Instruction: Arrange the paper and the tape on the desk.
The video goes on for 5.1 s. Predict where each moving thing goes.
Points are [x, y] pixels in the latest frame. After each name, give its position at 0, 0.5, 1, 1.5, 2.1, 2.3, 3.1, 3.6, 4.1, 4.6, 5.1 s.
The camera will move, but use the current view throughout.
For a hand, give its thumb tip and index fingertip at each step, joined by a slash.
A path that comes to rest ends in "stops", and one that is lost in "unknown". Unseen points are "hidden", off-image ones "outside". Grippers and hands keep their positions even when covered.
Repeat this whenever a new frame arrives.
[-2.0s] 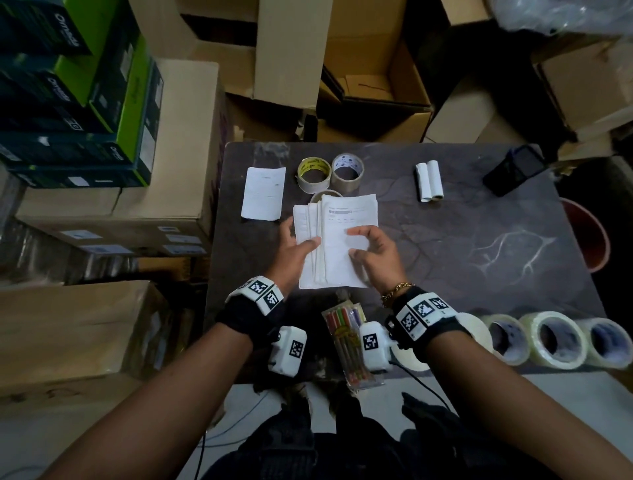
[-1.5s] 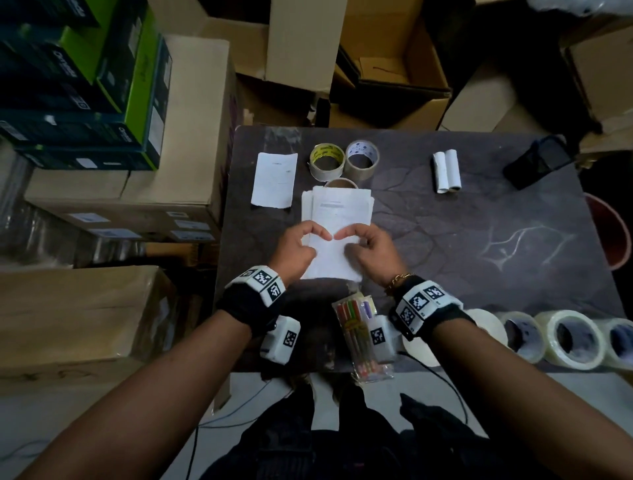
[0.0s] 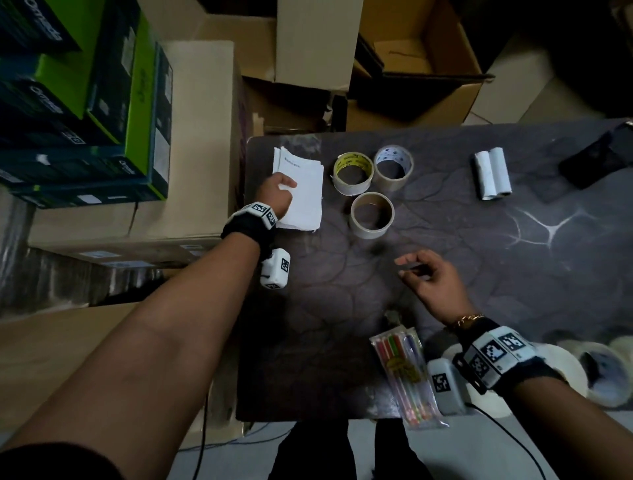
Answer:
thin tape roll with yellow core: [352, 172] [352, 172] [352, 172] [352, 172] [361, 194] [425, 234] outside outside stops
thin tape roll with brown core: [372, 215] [372, 215] [372, 215] [385, 220] [472, 235] [518, 249] outside hidden hidden hidden outside
thin tape roll with white-blue core: [393, 167] [393, 167] [393, 167] [393, 167] [393, 167] [393, 167] [393, 167] [393, 167] [389, 166] [493, 218] [582, 301]
left hand: [283, 199]/[297, 189] [335, 208]/[285, 171] [341, 206]/[322, 175] [352, 226]/[345, 199] [375, 212]/[344, 169] [441, 257]/[414, 207] outside/[632, 267] [528, 254]/[490, 218] [420, 245]/[390, 211] [484, 247]/[457, 210] [607, 307]/[577, 263]
right hand: [400, 273]/[395, 264] [402, 265]/[398, 257] [395, 238]/[394, 226] [371, 241]/[389, 197] [448, 257]/[473, 209] [491, 271]/[520, 220] outside [545, 224]/[547, 175] [393, 194]/[392, 145] [500, 248]/[496, 193] [593, 334]/[592, 275]

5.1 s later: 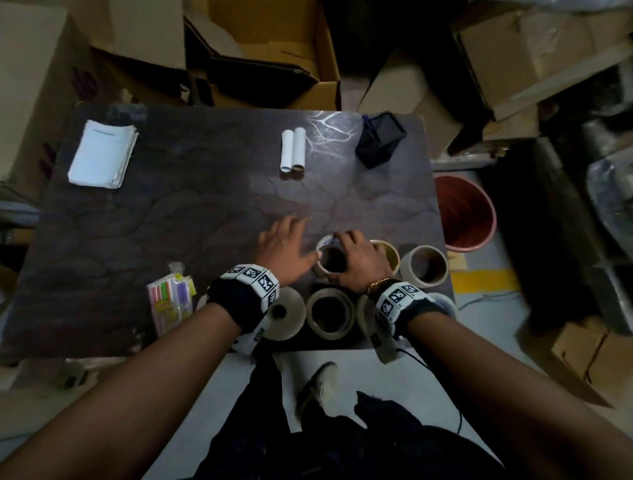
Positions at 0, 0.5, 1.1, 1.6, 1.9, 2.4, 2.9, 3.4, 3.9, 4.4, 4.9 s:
thick clear tape roll: [384, 313] [384, 313] [393, 312] [303, 213] [189, 158] [171, 132] [170, 134] stops
clear tape roll with blue print: [443, 306] [439, 309] [434, 314] [358, 203] [250, 146] [214, 134] stops
smaller clear tape roll: [330, 313] [330, 313] [330, 313] [330, 313] [330, 313] [330, 313] [330, 313] [330, 313] [326, 312] [312, 231] [197, 170]
left hand: [319, 251]/[307, 216] [384, 314]/[378, 275] [401, 346]/[393, 289] [319, 248]/[282, 184] [206, 183]/[160, 129] [182, 152]/[149, 106] [186, 155]/[158, 111] [284, 208]/[281, 177] [321, 286]/[320, 258] [269, 239]/[264, 206] [196, 185]/[171, 156]
right hand: [323, 278]/[337, 232] [407, 293]/[418, 262] [422, 336]/[446, 294] [350, 232]/[368, 177] [239, 172]/[253, 123] [203, 150]/[216, 111] [201, 156]/[221, 111] [310, 217]/[324, 191] [309, 345]/[333, 288] [299, 256]/[314, 203] [183, 186]/[204, 143]

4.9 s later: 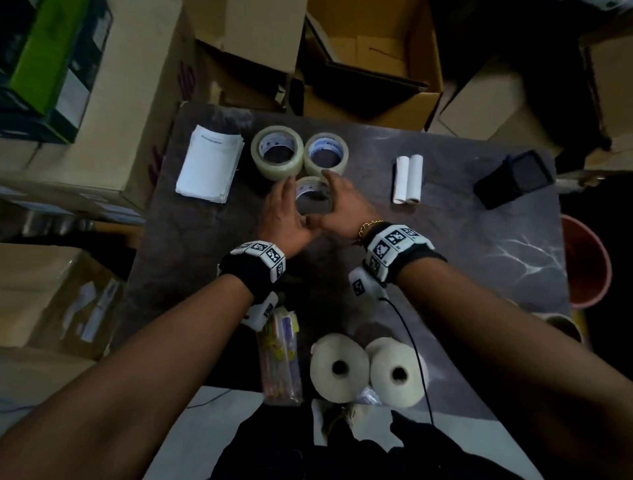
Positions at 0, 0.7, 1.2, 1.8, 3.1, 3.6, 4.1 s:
smaller clear tape roll: [313, 197] [303, 193] [297, 192] stops
slim white paper roll: [401, 179] [401, 179] [402, 172] [394, 180] [506, 372] stops
slim white paper roll: [414, 178] [414, 178] [416, 173] [426, 186] [524, 367] [529, 368] [530, 372]
left hand: [323, 221]/[292, 182] [332, 210]/[306, 177] [413, 193]/[414, 178] [394, 202]/[402, 196] [534, 430]/[524, 394] [517, 415]/[509, 383] [371, 392]/[341, 328]
right hand: [306, 220]/[327, 171] [390, 231]/[397, 209] [419, 193]/[424, 175] [416, 205]/[416, 200] [534, 408]/[523, 384] [545, 405]/[541, 375] [403, 404]/[407, 343]

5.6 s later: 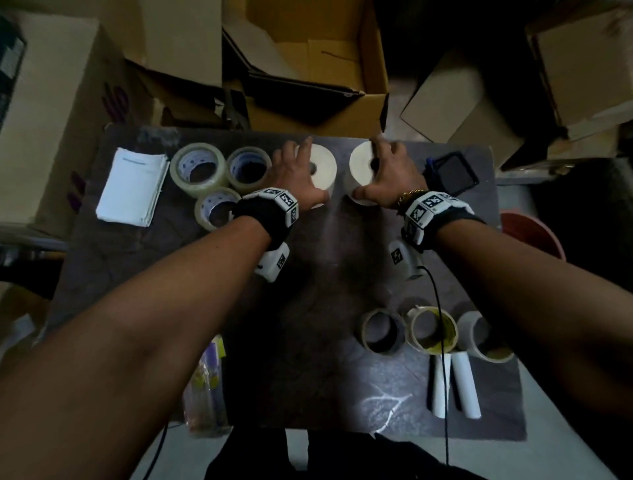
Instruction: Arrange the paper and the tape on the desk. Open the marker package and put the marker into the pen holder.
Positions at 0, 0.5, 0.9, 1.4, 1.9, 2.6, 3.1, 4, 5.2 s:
marker package with white card: [205, 389] [205, 389] [205, 389] [205, 389] [192, 386] [192, 352] [241, 307] [286, 251] [307, 242]
left hand: [327, 197]/[306, 140] [331, 197]/[315, 138] [330, 196]/[308, 140] [204, 293]/[198, 279] [173, 394]/[177, 390] [183, 371]/[178, 365] [257, 323]/[275, 298] [292, 259]/[310, 235] [312, 264]/[326, 235]
right hand: [352, 196]/[373, 142] [347, 201]/[368, 150] [342, 205]/[370, 143] [287, 271]/[298, 245] [199, 412]/[198, 388] [211, 390]/[201, 372] [256, 394]/[246, 355] [327, 330]/[336, 339] [333, 299]/[352, 282]

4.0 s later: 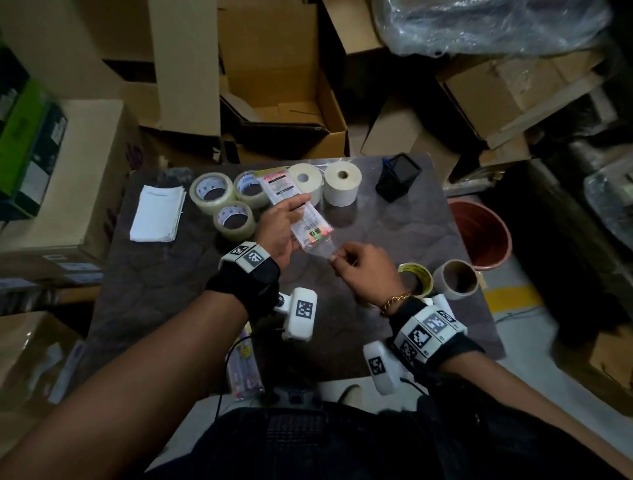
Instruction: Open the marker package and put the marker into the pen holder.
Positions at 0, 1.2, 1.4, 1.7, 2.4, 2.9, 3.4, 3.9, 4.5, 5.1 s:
marker package with white card: [297, 210] [310, 204] [303, 197] [308, 206] [340, 187] [373, 193] [368, 199] [375, 198] [376, 176] [361, 169]
orange and pink markers: hidden [325, 234] [331, 240] [333, 254] [395, 247] [423, 139] [399, 167] [415, 173] stops
left hand: [301, 216]/[311, 200] [316, 213]/[322, 197] [310, 208]/[315, 191] [314, 215]/[320, 198] [348, 198]/[352, 183] [377, 200]/[381, 190] [372, 201]/[378, 194] [381, 199]/[386, 193] [384, 181]/[384, 172] [373, 176]/[376, 164]
right hand: [333, 254]/[340, 264] [334, 234]/[344, 224] [334, 250]/[344, 239] [335, 260]/[337, 252] [394, 256]/[384, 249] [417, 150]/[410, 148] [410, 161]/[403, 159] [429, 173]/[427, 169] [410, 184]/[411, 180] [390, 200]/[396, 195]

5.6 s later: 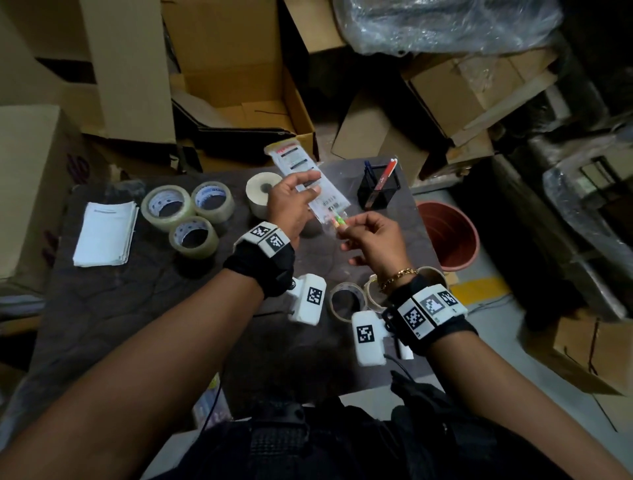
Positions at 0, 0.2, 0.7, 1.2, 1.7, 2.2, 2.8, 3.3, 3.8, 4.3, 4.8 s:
marker package with white card: [308, 182] [316, 184] [333, 186] [335, 188] [331, 215] [363, 217] [379, 297] [398, 307] [393, 310] stops
package of pastel markers: [211, 406] [211, 406] [211, 406] [211, 406] [211, 406] [211, 406] [211, 406] [211, 406] [211, 406] [191, 394] [196, 358]
green and orange markers: [336, 220] [343, 225] [360, 249] [412, 171] [387, 170] [390, 177] stops
left hand: [320, 193]/[321, 179] [325, 194]/[327, 180] [343, 196]/[345, 183] [341, 191]/[347, 184] [336, 214]/[338, 210] [363, 223]/[373, 214] [339, 280]/[347, 278] [321, 316]/[327, 315] [218, 372]/[222, 365] [209, 393]/[215, 382] [216, 345]/[216, 334]
right hand: [342, 228]/[345, 225] [343, 233]/[350, 225] [353, 240]/[346, 234] [408, 182]/[402, 173] [385, 170]/[382, 166] [390, 211]/[389, 206] [393, 308]/[392, 301] [418, 327]/[415, 320] [284, 377]/[283, 367] [218, 410]/[210, 397] [224, 367]/[225, 350]

